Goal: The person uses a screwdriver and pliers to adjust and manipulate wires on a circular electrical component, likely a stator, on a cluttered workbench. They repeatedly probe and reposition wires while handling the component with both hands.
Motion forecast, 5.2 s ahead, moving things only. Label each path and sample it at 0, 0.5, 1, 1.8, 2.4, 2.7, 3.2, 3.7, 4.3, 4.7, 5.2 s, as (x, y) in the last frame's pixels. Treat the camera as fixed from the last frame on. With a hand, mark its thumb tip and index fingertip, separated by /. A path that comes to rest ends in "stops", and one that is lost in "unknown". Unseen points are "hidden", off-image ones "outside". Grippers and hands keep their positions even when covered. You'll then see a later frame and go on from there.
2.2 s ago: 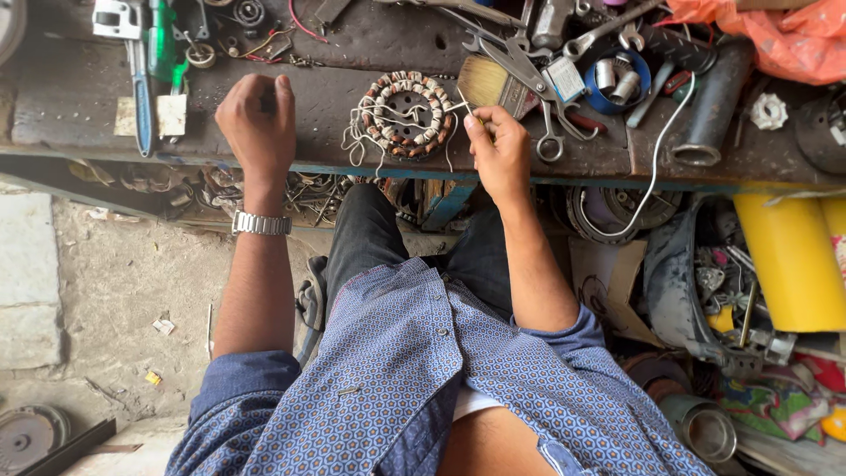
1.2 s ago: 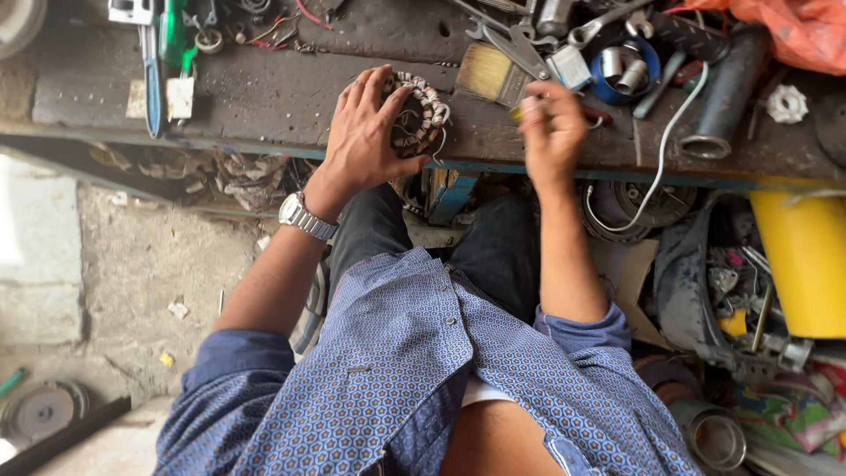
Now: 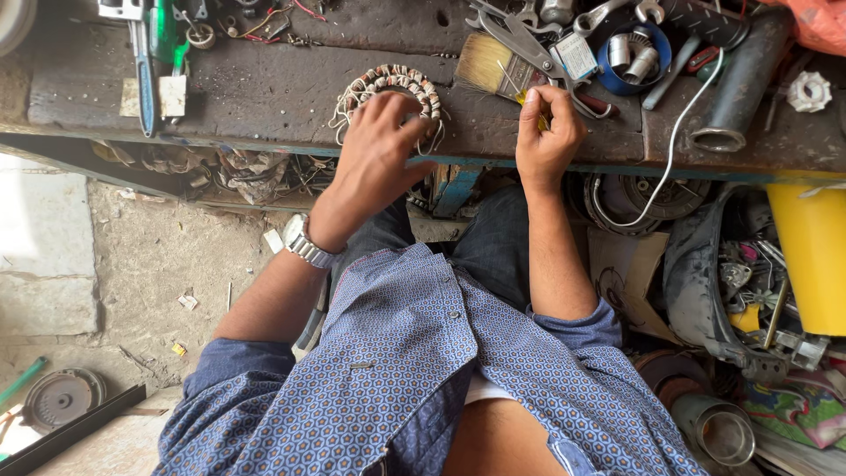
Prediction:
small yellow-handled screwdriver: (527, 102) (528, 102) (529, 102) (545, 90) (473, 137) (473, 144) (480, 141) (477, 145) stops
left hand: (431, 153)/(430, 122) (428, 144)/(426, 129) (437, 117)/(431, 110) (314, 48)/(306, 55) (236, 27)/(234, 61) (230, 28)/(230, 61) (231, 35)/(233, 66) stops
right hand: (532, 90)/(534, 94) (531, 89)/(534, 96) (530, 90)/(533, 97) (530, 83)/(546, 66) (462, 125)/(464, 107) (460, 138)/(462, 118) stops

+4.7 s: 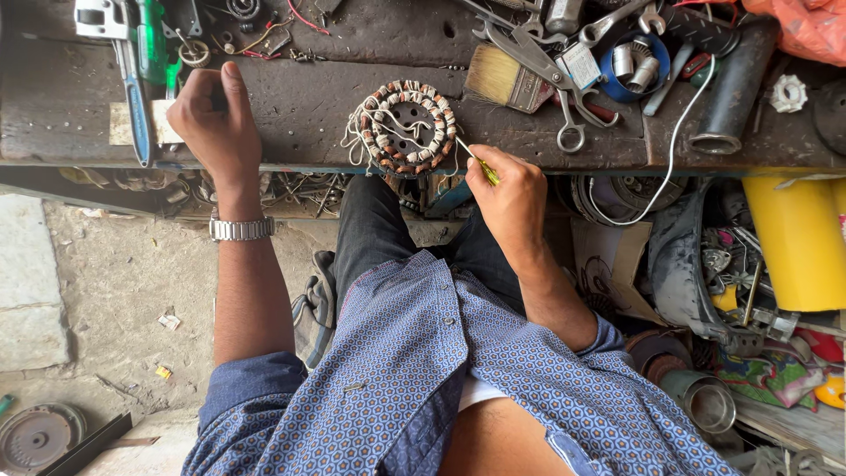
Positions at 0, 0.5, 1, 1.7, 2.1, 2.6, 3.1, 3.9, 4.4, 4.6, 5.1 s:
small yellow-handled screwdriver: (485, 169) (485, 169) (479, 166) (552, 130) (613, 95) (515, 108) stops
left hand: (228, 60)/(230, 95) (227, 61)/(231, 95) (228, 61)/(231, 94) (230, 60)/(232, 92) (230, 57)/(232, 89) (256, 66)/(246, 79) (444, 134)/(436, 131) (461, 113)/(441, 123) (440, 133)/(439, 123) (438, 134)/(430, 127) (438, 131)/(430, 127)
right hand: (474, 160)/(476, 147) (472, 158)/(476, 145) (468, 157)/(472, 143) (559, 127)/(548, 120) (592, 91)/(608, 70) (500, 101)/(508, 83) (492, 105)/(503, 97) (492, 100)/(503, 101) stops

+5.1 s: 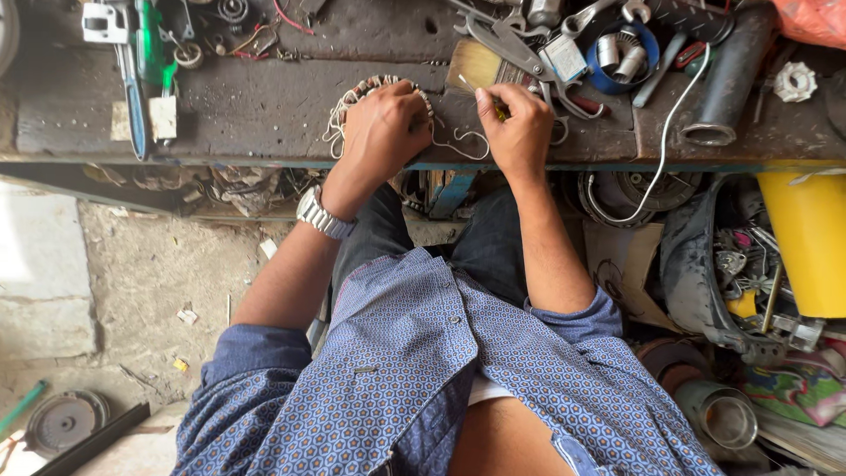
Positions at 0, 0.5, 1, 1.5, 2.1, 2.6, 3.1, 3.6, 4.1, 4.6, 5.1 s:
small yellow-handled screwdriver: (494, 104) (493, 104) (537, 109) (473, 164) (468, 166) (458, 169) (450, 150) (449, 155) (458, 156) (533, 110) (530, 97)
left hand: (424, 127)/(417, 122) (426, 119)/(419, 114) (300, 105)/(284, 112) (287, 123)/(272, 120) (286, 123)/(270, 112) (284, 124)/(269, 112) (285, 121)/(269, 111) (286, 121)/(270, 111) (287, 116)/(269, 107) (416, 120)/(411, 111) (434, 117)/(425, 117)
right hand: (479, 90)/(488, 93) (474, 93)/(490, 84) (508, 103)/(518, 94) (459, 158)/(458, 140) (456, 160)/(454, 141) (449, 163)/(447, 141) (444, 155)/(444, 132) (444, 154)/(442, 134) (470, 152)/(462, 146) (525, 82)/(528, 75) (520, 79)/(527, 70)

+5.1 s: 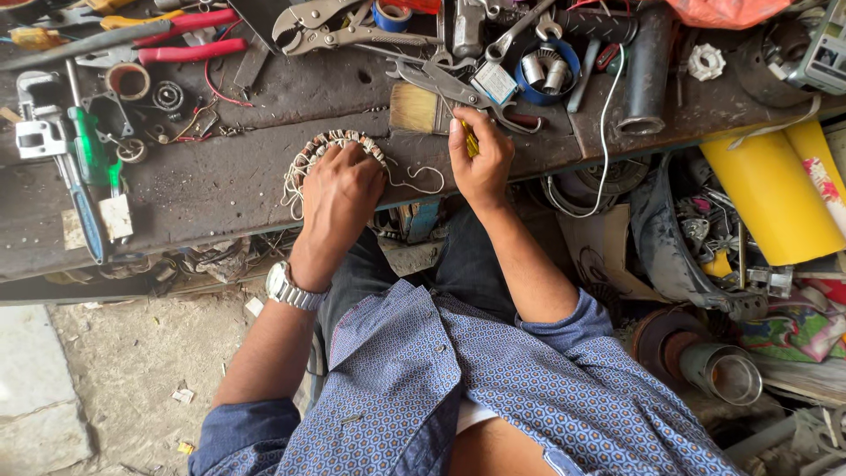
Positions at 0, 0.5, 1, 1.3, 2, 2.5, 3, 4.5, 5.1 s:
small yellow-handled screwdriver: (468, 135) (467, 137) (469, 138) (468, 141) (469, 134) (473, 133) (423, 199) stops
round stator with coils and white wires: (342, 172) (339, 180) (340, 182) (340, 186) (346, 178) (328, 188) stops
left hand: (382, 173)/(374, 175) (379, 176)/(372, 175) (380, 177)/(375, 174) (385, 186)/(375, 182) (366, 184)/(351, 188) (199, 183)/(196, 212) (191, 181)/(190, 211) (186, 173)/(190, 204) (188, 172)/(194, 203)
right hand: (454, 121)/(458, 112) (455, 123)/(459, 114) (456, 125)/(460, 117) (455, 128)/(459, 119) (455, 123)/(460, 114) (458, 124)/(464, 109) (403, 195)/(401, 186) stops

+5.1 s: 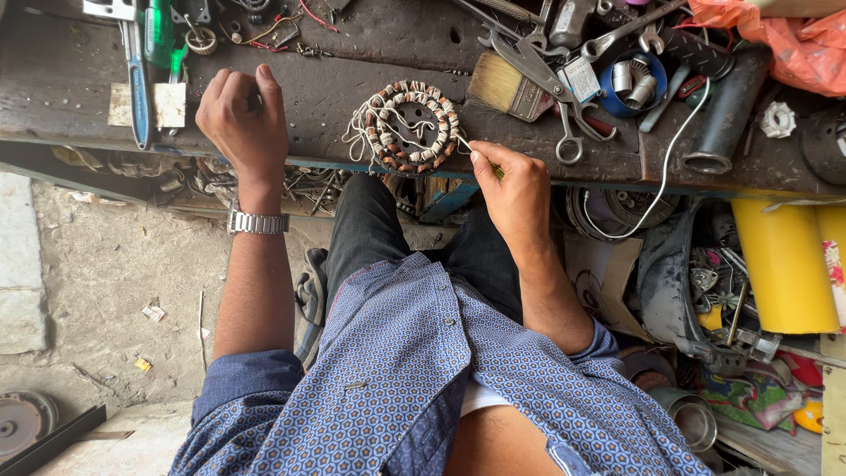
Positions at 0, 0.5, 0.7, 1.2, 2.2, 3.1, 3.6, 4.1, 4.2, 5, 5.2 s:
small yellow-handled screwdriver: (489, 164) (472, 155) (466, 160) (476, 174) (500, 129) (504, 123) (495, 123) stops
left hand: (261, 64)/(256, 99) (263, 63)/(253, 97) (262, 65)/(252, 99) (262, 65)/(250, 101) (313, 153)/(306, 151) (251, 295)/(232, 306) (306, 174)/(284, 170) (328, 153)/(281, 148) (329, 153)/(281, 147) (429, 121)/(424, 109) (437, 121)/(436, 114)
right hand: (475, 152)/(476, 141) (467, 143)/(467, 136) (460, 156)/(463, 139) (469, 163)/(469, 144) (492, 115)/(498, 106) (493, 105)/(502, 97) (485, 111)/(493, 104) stops

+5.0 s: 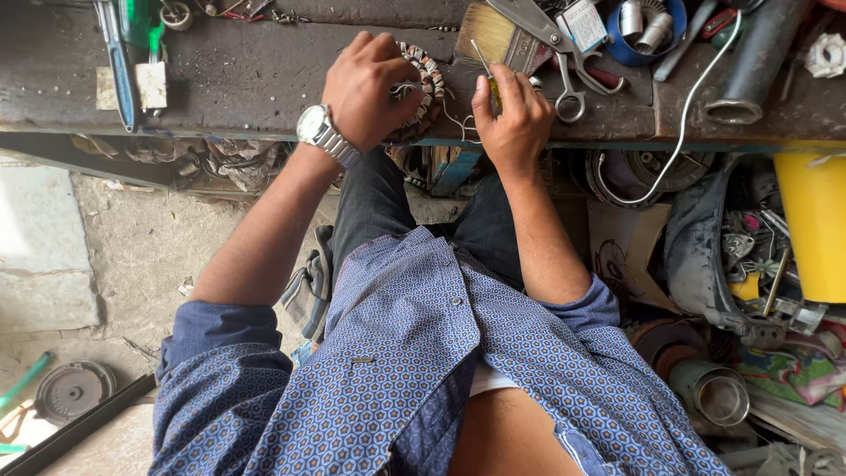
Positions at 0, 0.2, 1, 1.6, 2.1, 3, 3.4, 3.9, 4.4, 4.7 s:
left hand: (417, 90)/(411, 77) (426, 89)/(425, 82) (438, 90)/(433, 78) (434, 91)/(434, 85) (437, 91)/(436, 83) (424, 88)/(420, 87) (432, 94)/(431, 85) (427, 96)/(421, 91) (434, 94)/(433, 88) (434, 96)/(429, 88)

